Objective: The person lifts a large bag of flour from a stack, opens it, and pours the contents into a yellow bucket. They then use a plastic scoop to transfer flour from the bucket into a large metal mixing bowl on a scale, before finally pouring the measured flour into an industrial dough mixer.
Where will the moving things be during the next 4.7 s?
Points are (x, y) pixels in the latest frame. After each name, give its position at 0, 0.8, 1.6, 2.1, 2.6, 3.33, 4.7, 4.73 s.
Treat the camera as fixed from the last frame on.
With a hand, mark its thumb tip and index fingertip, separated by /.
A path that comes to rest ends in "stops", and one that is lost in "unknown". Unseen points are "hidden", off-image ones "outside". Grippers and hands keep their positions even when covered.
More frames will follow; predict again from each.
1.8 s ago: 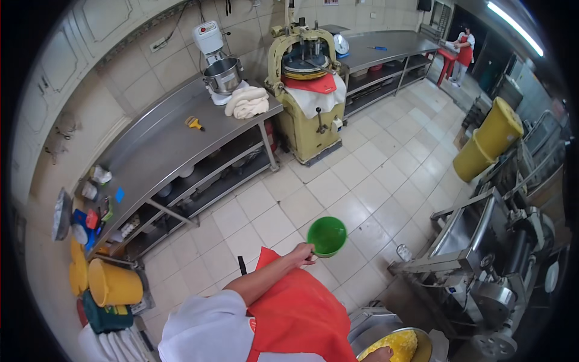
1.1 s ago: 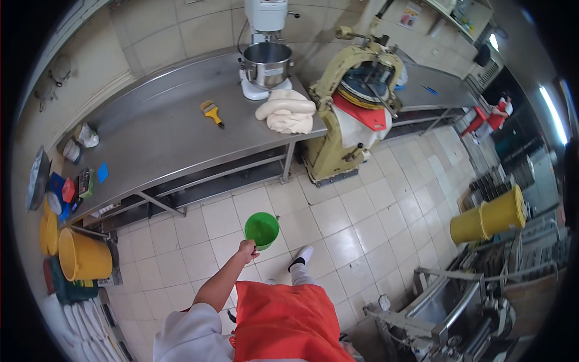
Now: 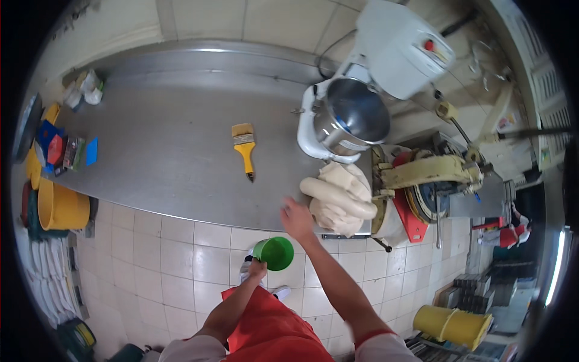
green plastic dipper: (276, 253) (341, 284) (449, 276) (446, 219) (449, 222) (453, 226) hidden hidden
yellow-handled brush: (245, 148) (338, 275) (417, 267) hidden hidden hidden hidden hidden
left hand: (263, 262)/(257, 261) (301, 269)/(297, 266) (414, 265)/(413, 264) (421, 211)/(418, 213) (419, 211)/(416, 207) (383, 269)/(377, 267) (239, 321)/(240, 322) (238, 318)/(240, 319)
right hand: (283, 211)/(285, 201) (346, 299)/(346, 294) (407, 328)/(409, 329) (397, 345)/(393, 345) (428, 328)/(424, 329) (407, 307)/(405, 306) (357, 182)/(355, 179) (355, 184)/(356, 180)

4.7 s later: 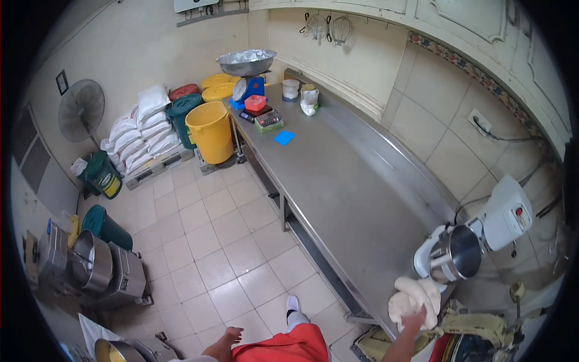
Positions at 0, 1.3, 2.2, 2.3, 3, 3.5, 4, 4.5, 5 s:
white flour sack with red print: (125, 126) (125, 126) (125, 126) (125, 126) (122, 129) (123, 126) (119, 135) (117, 159) (123, 171)
left hand: (242, 328)/(241, 331) (167, 188)/(167, 192) (117, 144)/(115, 147) (112, 144)/(109, 146) (108, 145)/(104, 141) (107, 142)/(107, 139) (105, 156)/(106, 154) (104, 156)/(100, 159) (117, 181)/(116, 182)
right hand: (417, 309)/(418, 310) (226, 150)/(231, 142) (152, 125)/(153, 125) (142, 127)/(142, 127) (124, 128)/(125, 127) (127, 127)/(127, 127) (124, 141)/(127, 140) (132, 164)/(138, 162) (124, 157)/(130, 152)

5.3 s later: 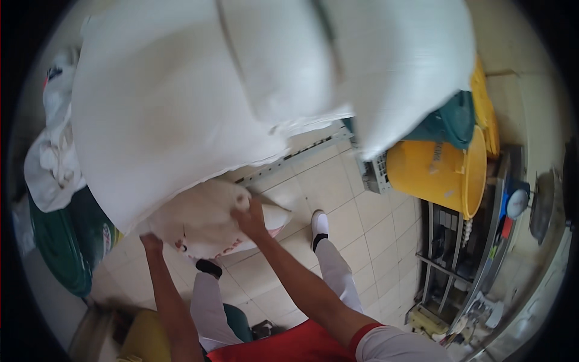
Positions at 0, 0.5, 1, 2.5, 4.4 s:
white flour sack with red print: (213, 220) (281, 279) (387, 246) (358, 210) (358, 210)
translucent plastic scoop: hidden hidden hidden (422, 160) (540, 203)
left hand: (138, 226)/(144, 216) (222, 294)/(219, 290) (325, 231)/(323, 217) (384, 307)/(366, 304) (367, 280)/(361, 276)
right hand: (225, 215)/(232, 205) (325, 273)/(324, 267) (420, 268)/(418, 269) (424, 160)/(420, 160) (548, 210)/(547, 212)

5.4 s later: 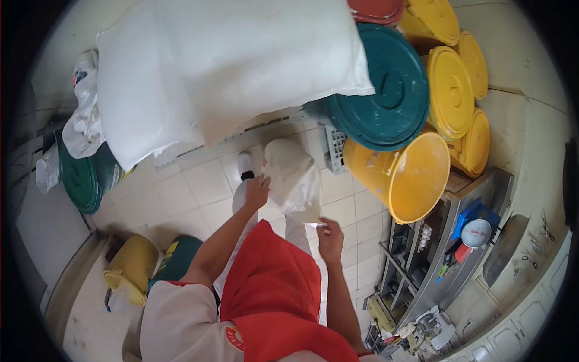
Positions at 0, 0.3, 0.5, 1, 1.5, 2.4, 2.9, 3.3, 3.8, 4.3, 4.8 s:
left hand: (271, 181)/(268, 178) (263, 188)/(260, 189) (266, 188)/(262, 190) (266, 187)/(262, 188) (266, 185)/(263, 184) (262, 180)/(263, 178) (268, 180)/(266, 178) (270, 181)/(271, 178) (269, 177)/(268, 175) stops
right hand: (319, 226)/(320, 218) (289, 187)/(287, 180) (274, 180)/(272, 175) (266, 180)/(265, 177) (270, 181)/(270, 177) (267, 177)/(267, 176) (272, 177)/(272, 175) (275, 179)/(275, 180) (271, 174)/(271, 170) (270, 178)/(271, 178) (269, 175)/(270, 170)

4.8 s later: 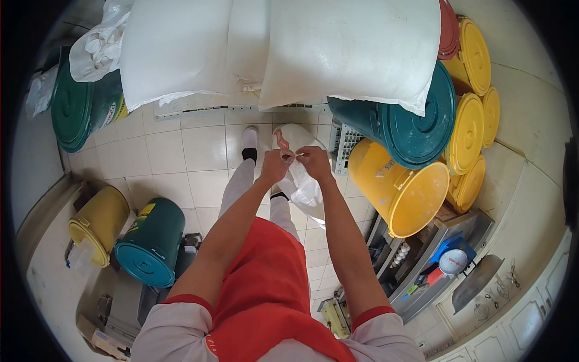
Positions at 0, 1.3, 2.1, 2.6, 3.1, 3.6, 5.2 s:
thin white string: hidden (293, 156) (297, 159) (269, 158) hidden hidden hidden
left hand: (291, 159)/(291, 156) (291, 157)/(290, 155) (295, 157)/(296, 155) (269, 154)/(265, 148) (220, 178)/(218, 176) (218, 177)/(217, 172) (102, 357)/(102, 356)
right hand: (298, 158)/(298, 153) (301, 157)/(299, 152) (302, 162)/(301, 163) (290, 174)/(291, 179) (312, 160)/(309, 165) (309, 167)/(314, 169) (256, 255)/(266, 250)

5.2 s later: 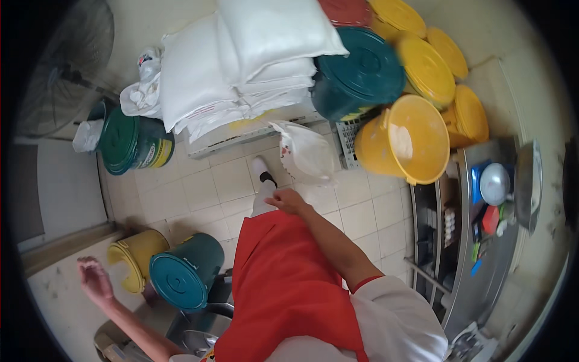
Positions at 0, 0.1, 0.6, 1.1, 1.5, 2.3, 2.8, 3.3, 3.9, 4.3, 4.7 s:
thin white string: hidden hidden hidden (354, 285) (364, 308) hidden hidden (166, 258) (116, 235) (110, 224) (88, 204)
left hand: (81, 266)/(81, 261) (65, 282)/(67, 282) (78, 210)/(82, 212) (315, 252)/(322, 251) (341, 280)/(344, 280) (280, 218)/(278, 217) (275, 220)/(276, 216) (162, 263)/(161, 261) (108, 248)/(111, 247) (115, 232)/(117, 230) (88, 215)/(90, 214)
right hand: (264, 201)/(276, 202) (299, 220)/(310, 219) (358, 256)/(359, 266) (365, 309)/(366, 322) (388, 328)/(382, 339) (334, 193)/(335, 192) (270, 234)/(273, 232) (176, 268)/(192, 268) (128, 233)/(140, 230) (100, 212)/(110, 212) (87, 193)/(92, 197)

